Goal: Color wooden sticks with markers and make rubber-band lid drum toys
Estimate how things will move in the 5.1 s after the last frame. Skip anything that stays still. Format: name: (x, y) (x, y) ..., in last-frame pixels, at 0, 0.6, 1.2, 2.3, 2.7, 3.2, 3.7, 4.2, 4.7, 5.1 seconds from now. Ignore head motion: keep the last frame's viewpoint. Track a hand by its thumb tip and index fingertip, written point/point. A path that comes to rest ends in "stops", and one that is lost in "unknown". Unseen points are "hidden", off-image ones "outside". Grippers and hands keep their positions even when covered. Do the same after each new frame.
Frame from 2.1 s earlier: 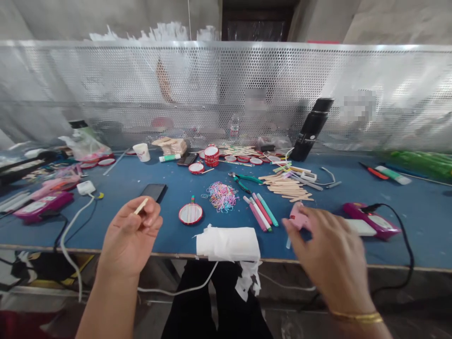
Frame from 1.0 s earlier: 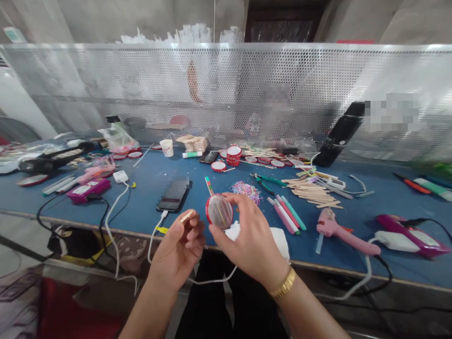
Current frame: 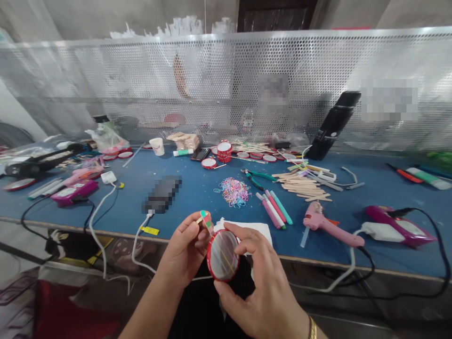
red lid drum with colored stick handle: (222, 254) (219, 256) (221, 257) (221, 258) (237, 236) (237, 226) (237, 257) (235, 258) (239, 222) (220, 208)
short wooden stick: (201, 218) (199, 220) (201, 220) (202, 220) (222, 198) (224, 190) (215, 209) (214, 212) (225, 183) (207, 177)
left hand: (199, 223)/(205, 224) (197, 224)/(205, 223) (198, 224)/(207, 222) (198, 223)/(209, 223) (206, 223)/(212, 215) (224, 234)/(221, 244) (206, 205)/(222, 206) (211, 210)/(220, 213) (219, 226)/(223, 224) (213, 216)/(212, 222)
right hand: (225, 274)/(233, 257) (224, 275)/(230, 257) (225, 275)/(232, 260) (224, 275)/(233, 261) (230, 251)/(247, 240) (228, 237)/(241, 217) (231, 270)/(247, 242) (231, 271)/(244, 244) (229, 234)/(246, 211) (212, 222)/(226, 192)

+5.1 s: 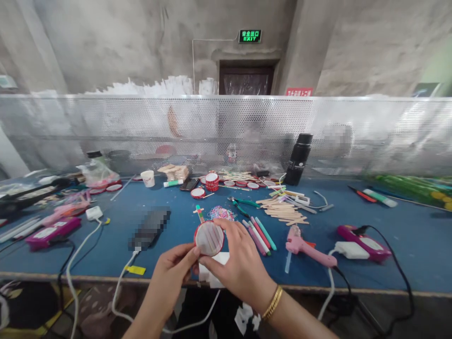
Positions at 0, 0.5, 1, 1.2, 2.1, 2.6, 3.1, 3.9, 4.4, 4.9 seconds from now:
red lid drum with colored stick handle: (209, 238) (192, 228) (194, 192) stops
short wooden stick: (198, 210) (185, 205) hidden hidden hidden hidden hidden hidden hidden hidden
left hand: (203, 246)/(203, 253) (181, 233)/(186, 241) (190, 242)/(195, 246) (188, 245)/(193, 248) (190, 243)/(195, 247) (183, 230)/(181, 210) (196, 232)/(189, 252) (192, 246)/(192, 262) (189, 248)/(190, 263) (188, 249)/(189, 264)
right hand: (202, 253)/(214, 223) (193, 239)/(192, 216) (191, 199)/(198, 188) (191, 198)/(198, 187) (190, 206)/(197, 202) (187, 223)/(189, 225) (203, 219)/(207, 221) (214, 179)/(217, 174) (206, 178)/(210, 173) (205, 178)/(209, 172)

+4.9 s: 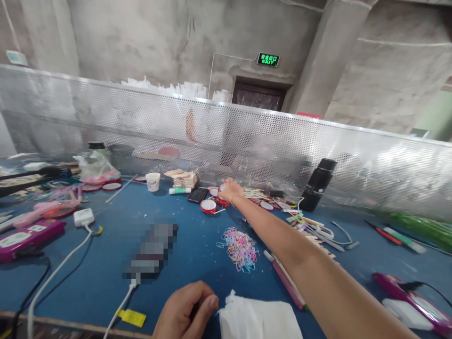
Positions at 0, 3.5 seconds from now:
right hand: (220, 189)/(225, 184) (216, 202)/(216, 200)

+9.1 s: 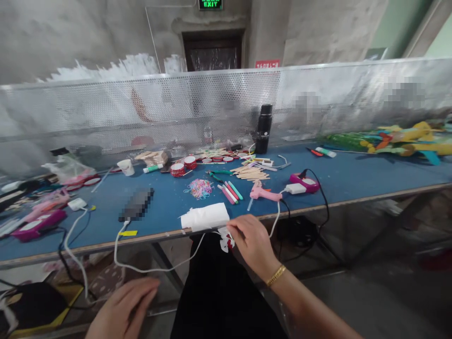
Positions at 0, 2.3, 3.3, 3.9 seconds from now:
white tissue roll: (206, 218) (204, 185) (188, 193) (195, 189)
large torn tissue piece: (225, 239) hidden (222, 195) (268, 242)
left hand: (146, 295)/(154, 286) (207, 197)/(197, 183) (184, 191)/(190, 189) (190, 190)/(193, 183)
right hand: (230, 225)/(227, 229) (202, 196)/(201, 193) (217, 192)/(224, 196) (244, 217)/(240, 212)

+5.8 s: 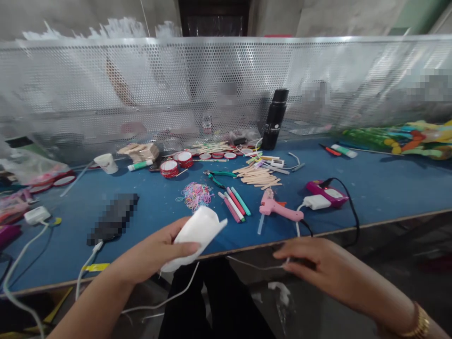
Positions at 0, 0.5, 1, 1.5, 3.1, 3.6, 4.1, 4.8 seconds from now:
white tissue roll: (194, 237) (183, 245) (174, 242) (202, 226) (196, 230) stops
small tissue scrap: hidden (215, 228) (210, 247) hidden hidden hidden hidden hidden
left hand: (200, 244)/(205, 227) (185, 246)/(196, 224) (183, 259)/(200, 220) (190, 235)/(201, 218) (187, 218)/(187, 205) (183, 208)/(191, 207) (163, 220)/(182, 225) (181, 195)/(192, 193)
right hand: (284, 261)/(274, 258) (214, 233)/(214, 237) (215, 239)/(208, 250) (259, 251)/(245, 228) unknown

